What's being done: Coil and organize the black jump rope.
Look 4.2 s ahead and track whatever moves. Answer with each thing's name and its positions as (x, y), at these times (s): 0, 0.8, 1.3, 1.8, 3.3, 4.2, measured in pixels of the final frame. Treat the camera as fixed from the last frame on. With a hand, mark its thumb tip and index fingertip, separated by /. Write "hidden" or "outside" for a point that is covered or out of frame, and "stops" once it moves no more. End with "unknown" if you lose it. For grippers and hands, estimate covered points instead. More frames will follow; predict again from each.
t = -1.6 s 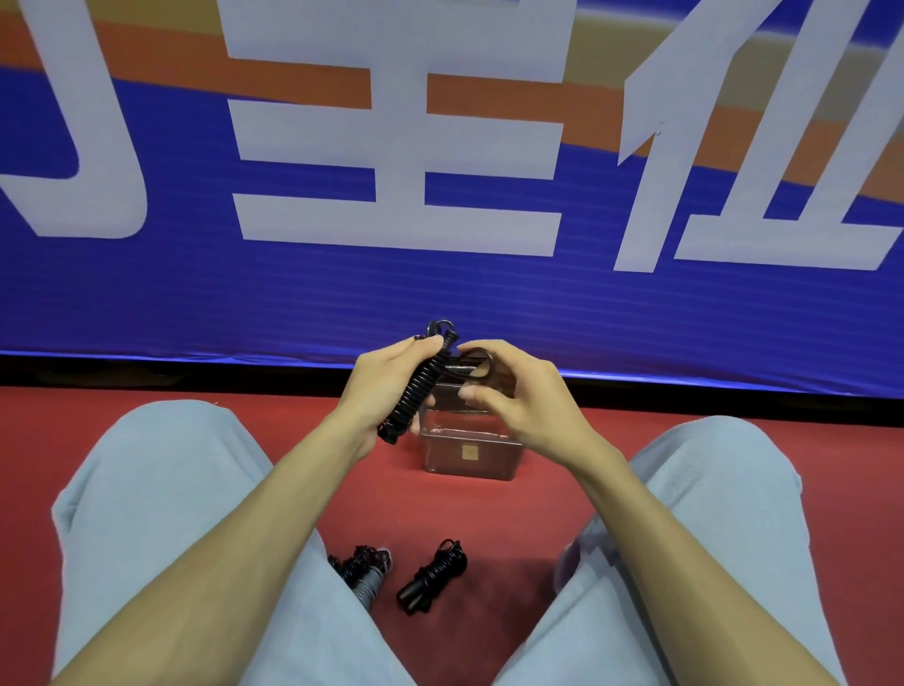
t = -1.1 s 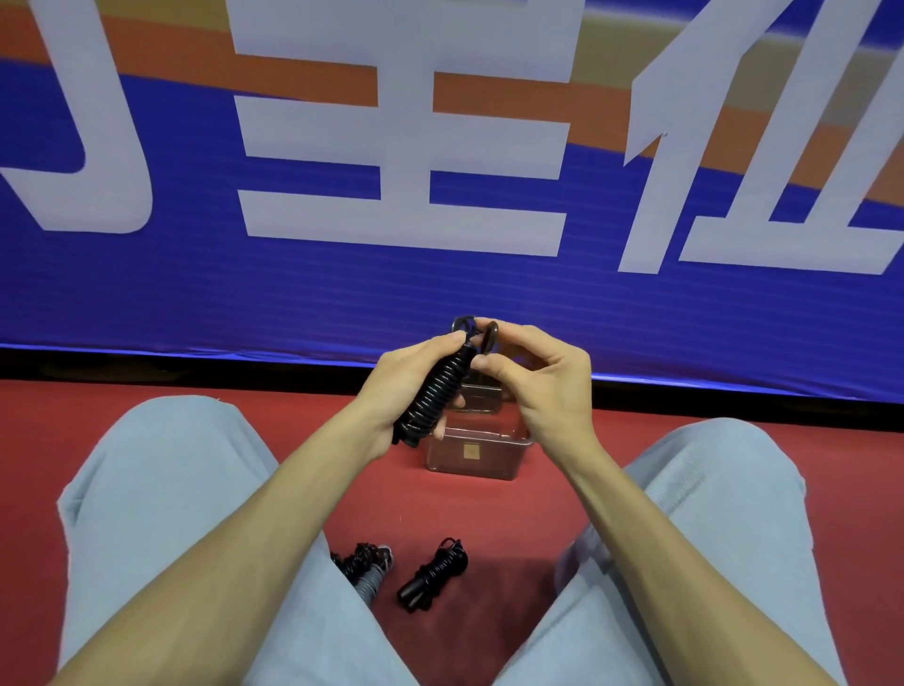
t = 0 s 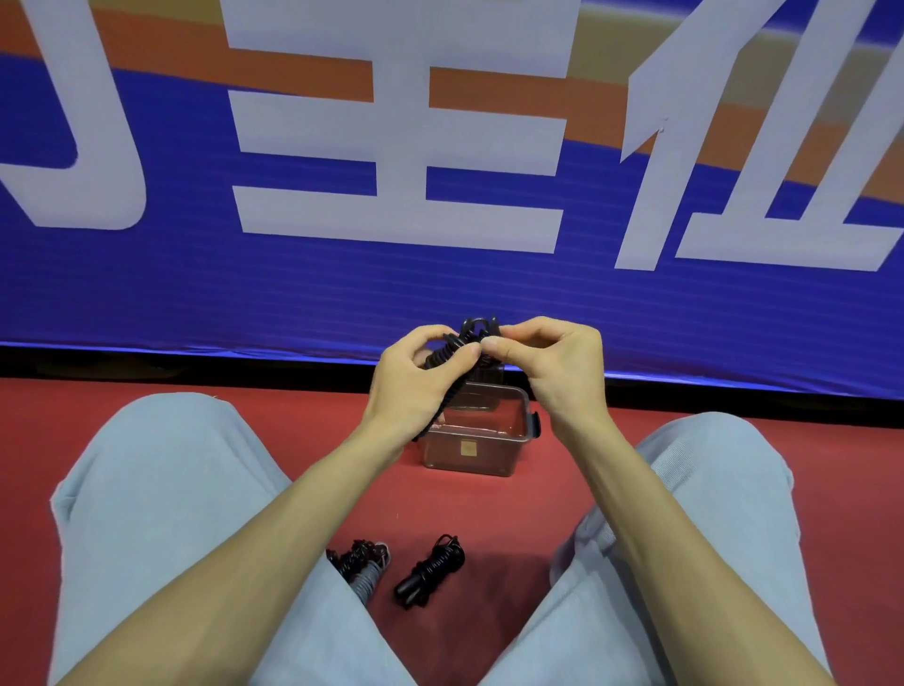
black coiled jump rope: (449, 365) (449, 401) (444, 397) (454, 354) (452, 355) (459, 382)
left hand: (482, 342)/(468, 337) (476, 343)/(466, 322) (479, 350)/(464, 330) (478, 351)/(460, 318) (475, 359)/(442, 323) (483, 396)/(468, 371)
right hand: (479, 342)/(492, 338) (499, 333)/(485, 326) (480, 342)/(480, 345) (475, 338)/(474, 337) (471, 332)/(474, 333) (492, 342)/(493, 349)

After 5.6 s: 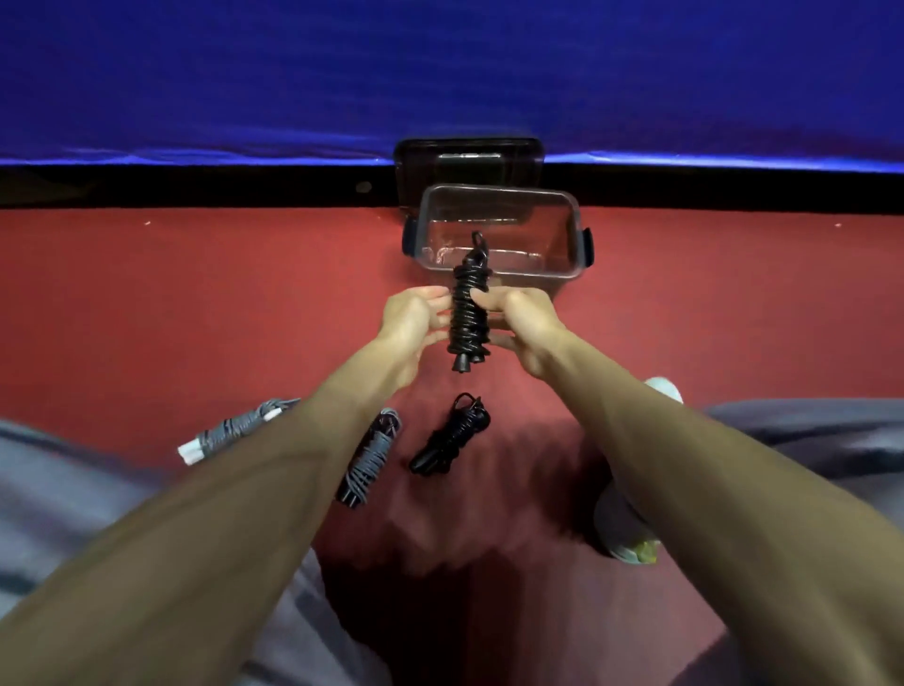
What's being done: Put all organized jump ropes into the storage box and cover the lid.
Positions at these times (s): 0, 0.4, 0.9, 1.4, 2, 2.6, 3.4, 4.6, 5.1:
black coiled jump rope: (469, 311) (475, 341) (490, 306) (511, 224) (480, 255) (472, 279) stops
black coiled jump rope: (451, 436) (463, 425) (443, 368) (453, 219) (453, 243) (444, 283) stops
black coiled jump rope: (355, 436) (355, 436) (355, 436) (355, 436) (355, 436) (355, 436) (360, 436) (441, 233) (480, 254)
gray jump rope with black handles: (369, 458) (369, 458) (369, 458) (369, 458) (369, 458) (369, 458) (372, 460) (515, 231) (516, 251)
left hand: (426, 331)/(444, 300) (480, 454)/(443, 428) (443, 376)/(439, 373) (455, 216)/(446, 231) (457, 239)/(444, 254) (404, 259)/(414, 253) (359, 446)/(347, 421) (454, 200)/(440, 224) (493, 222)/(481, 240)
right hand: (473, 297)/(467, 296) (479, 335)/(471, 332) (493, 293)/(480, 300) (507, 201)/(508, 208) (470, 233)/(477, 242) (460, 250)/(451, 250) (383, 419)/(379, 431) (500, 208)/(506, 228) (500, 235)/(512, 247)

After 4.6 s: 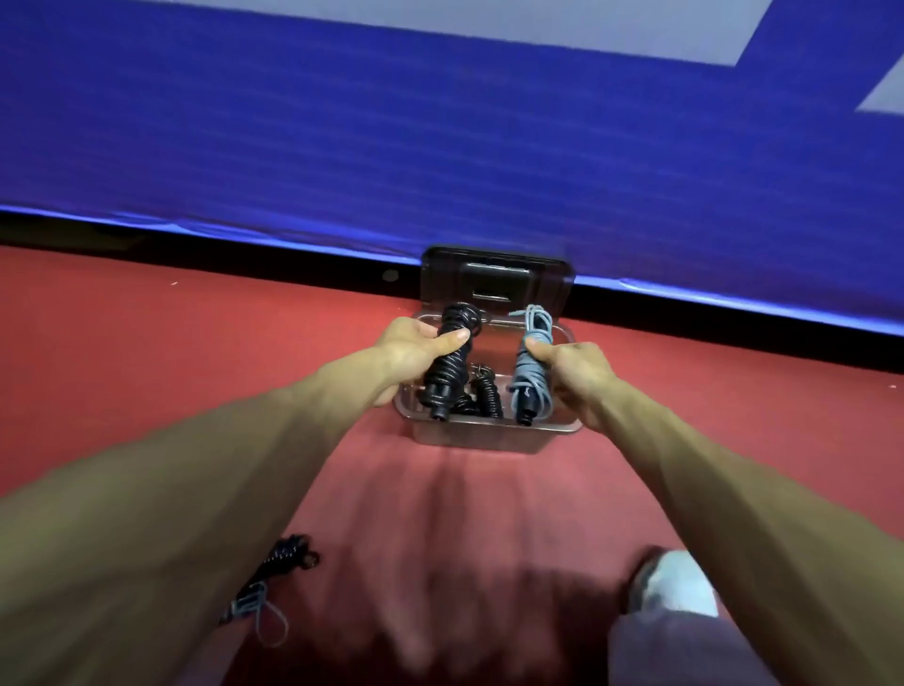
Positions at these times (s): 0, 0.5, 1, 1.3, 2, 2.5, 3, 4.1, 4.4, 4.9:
black coiled jump rope: (451, 361) (494, 372) (503, 393) stops
gray jump rope with black handles: (533, 368) (532, 378) (529, 388) stops
black coiled jump rope: (241, 559) (241, 559) (241, 559) (241, 559) (174, 570) (195, 548) (164, 512) (449, 344) (447, 358) (430, 358)
gray jump rope with black handles: (244, 604) (244, 604) (244, 604) (244, 604) (244, 604) (170, 624) (201, 613) (486, 366) (470, 373) (458, 358)
left hand: (469, 331)/(451, 353) (512, 344)/(497, 360) (441, 372)/(458, 370) (337, 425)/(355, 426) (244, 586)/(235, 528) (177, 556)/(169, 533) (139, 529)/(137, 554) (442, 346)/(439, 342) (445, 358)/(440, 365) (363, 384)/(382, 385)
right hand: (518, 343)/(523, 363) (517, 358)/(529, 372) (531, 376)/(511, 376) (438, 419)/(424, 416) (280, 553)/(278, 558) (239, 563)/(250, 544) (228, 615)/(239, 569) (492, 327)/(508, 321) (479, 325)/(489, 336) (456, 366)/(442, 364)

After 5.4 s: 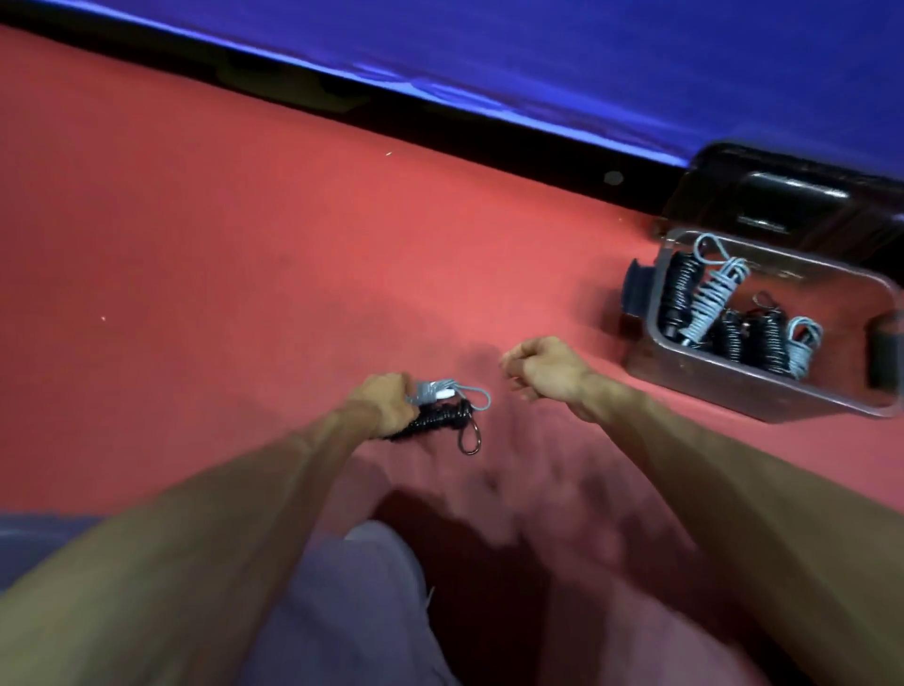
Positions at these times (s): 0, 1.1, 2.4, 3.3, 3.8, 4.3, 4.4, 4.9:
black coiled jump rope: (432, 420) (443, 379) (740, 315) (728, 328) stops
gray jump rope with white handles: (432, 392) (505, 374) (798, 318) (762, 340) (746, 352) stops
translucent storage box lid: (784, 205) (784, 205) (784, 205) (784, 205) (768, 216) (747, 234) (740, 247) (757, 268)
left hand: (411, 408)/(414, 395) (446, 395)/(444, 387) (777, 297)/(752, 309) (732, 309)/(729, 323) (769, 180)/(755, 169) (742, 154)/(717, 163) (716, 169)/(691, 182) (714, 239)/(678, 205)
right hand: (515, 371)/(500, 373) (525, 390)/(541, 397) (827, 326)/(838, 337) (776, 349)/(781, 358) (895, 228)/(885, 214) (900, 194)/(892, 213) (886, 214)/(879, 243) outside

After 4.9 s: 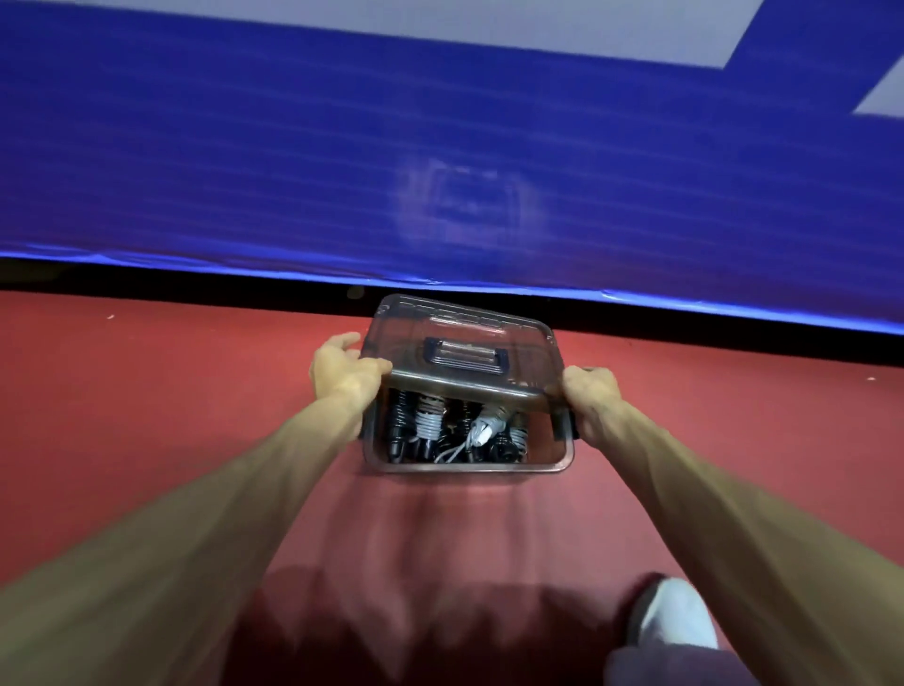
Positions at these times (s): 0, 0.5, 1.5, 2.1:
translucent storage box lid: (465, 355) (463, 399) stops
left hand: (388, 363)/(357, 337) (371, 439)/(359, 433) (376, 426)/(336, 404) (375, 426)/(358, 400)
right hand: (551, 389)/(548, 385) (554, 442)/(566, 411) (551, 450)/(590, 423) (552, 453)/(570, 418)

